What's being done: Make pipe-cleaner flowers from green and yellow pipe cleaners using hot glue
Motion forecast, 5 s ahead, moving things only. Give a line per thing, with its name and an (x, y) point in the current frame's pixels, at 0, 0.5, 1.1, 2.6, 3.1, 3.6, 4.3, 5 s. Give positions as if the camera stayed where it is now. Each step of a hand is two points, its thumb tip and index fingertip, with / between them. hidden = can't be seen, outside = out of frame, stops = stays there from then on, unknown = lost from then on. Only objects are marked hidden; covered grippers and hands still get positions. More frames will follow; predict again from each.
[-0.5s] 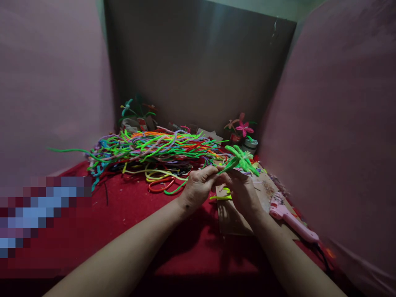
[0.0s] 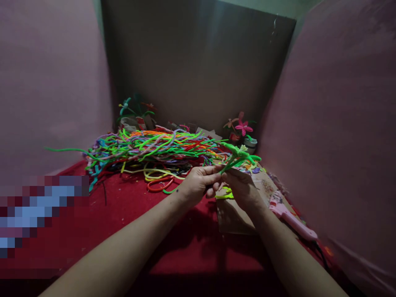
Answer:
right hand: (222, 175)/(215, 169) (221, 174)/(216, 177) (223, 174)/(217, 171) (224, 176)/(221, 176) (224, 177)/(222, 180) (225, 175)/(223, 183) (225, 175)/(219, 178) (224, 175)/(220, 182)

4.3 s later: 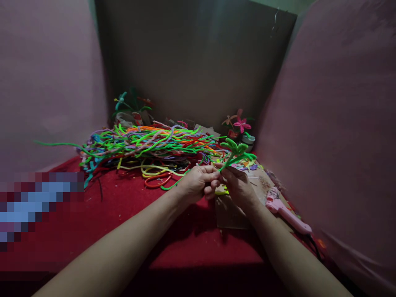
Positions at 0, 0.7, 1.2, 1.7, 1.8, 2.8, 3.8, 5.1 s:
green pipe-cleaner flower with leaf: (235, 155) (236, 156) (237, 153) (237, 156) (235, 154) (232, 157) (238, 158) (226, 159)
left hand: (224, 174)/(220, 180) (219, 174)/(221, 179) (225, 176)/(223, 181) (218, 177)/(221, 175) (218, 174)/(222, 176) (219, 178)/(222, 178) (219, 178)/(220, 180) (223, 173)/(222, 163)
right hand: (223, 172)/(217, 174) (222, 172)/(218, 178) (224, 172)/(217, 175) (222, 172)/(217, 177) (222, 171)/(216, 175) (222, 172)/(216, 177) (223, 172)/(219, 177) (215, 179)/(211, 183)

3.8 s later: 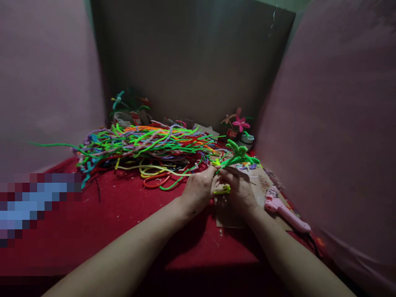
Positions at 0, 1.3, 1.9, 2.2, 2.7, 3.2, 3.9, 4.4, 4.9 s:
green pipe-cleaner flower with leaf: (237, 157) (225, 158) (221, 159) (221, 163) (233, 155) stops
small floral tape roll: hidden hidden (215, 189) (217, 189) (224, 183) (221, 181) hidden hidden hidden
left hand: (218, 177)/(218, 179) (222, 172)/(221, 162) (220, 166)/(217, 165) (221, 170)/(221, 170) (223, 173)/(216, 167) (219, 174)/(222, 178) (221, 176)/(222, 179) (222, 170)/(220, 176) (222, 176)/(221, 182)
right hand: (222, 171)/(218, 177) (214, 179)/(210, 183) (215, 176)/(213, 183) (215, 175)/(213, 182) (224, 168)/(217, 170) (221, 168)/(216, 174) (223, 169)/(218, 173) stops

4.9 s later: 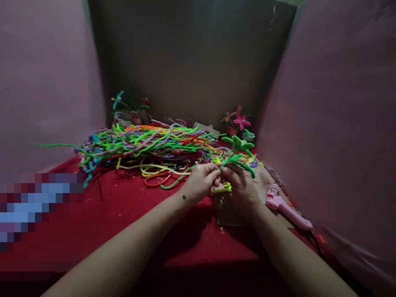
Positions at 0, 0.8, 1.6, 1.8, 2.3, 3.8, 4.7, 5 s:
left hand: (222, 174)/(222, 180) (223, 174)/(222, 179) (224, 171)/(221, 178) (223, 173)/(223, 179) (221, 170)/(220, 177) (224, 174)/(224, 182) (224, 171)/(221, 177) (223, 172)/(225, 172)

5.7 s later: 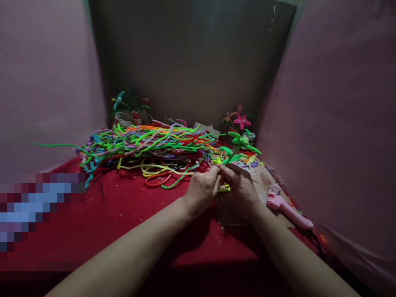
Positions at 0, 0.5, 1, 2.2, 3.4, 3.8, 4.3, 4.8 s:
green pipe-cleaner flower with leaf: (236, 149) (238, 146) (241, 151) (216, 162) (208, 166) stops
red and yellow handled scissors: (164, 174) (164, 174) (164, 174) (164, 174) (161, 172) (141, 208) (180, 212) (191, 215)
left hand: (223, 177)/(223, 177) (223, 171)/(223, 178) (225, 171)/(222, 178) (206, 179)/(203, 185) (149, 182)/(163, 176) (125, 219)/(137, 212) (180, 233)/(193, 228) (191, 233)/(201, 231)
right hand: (222, 169)/(219, 174) (223, 170)/(217, 167) (226, 167)/(224, 174) (213, 174)/(213, 183) (212, 178)/(210, 182) stops

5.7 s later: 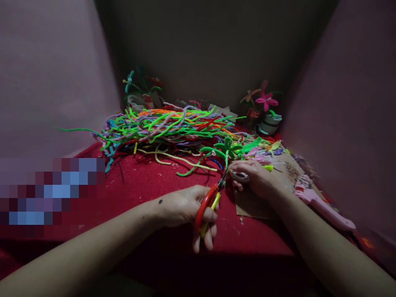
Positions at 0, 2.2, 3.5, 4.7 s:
green pipe-cleaner flower with leaf: (228, 153) (237, 156) (241, 148) (241, 148)
red and yellow handled scissors: (213, 200) (174, 167) stops
left hand: (220, 219)/(220, 215) (228, 171)/(218, 179) (227, 165)/(226, 170) (225, 170)/(235, 162)

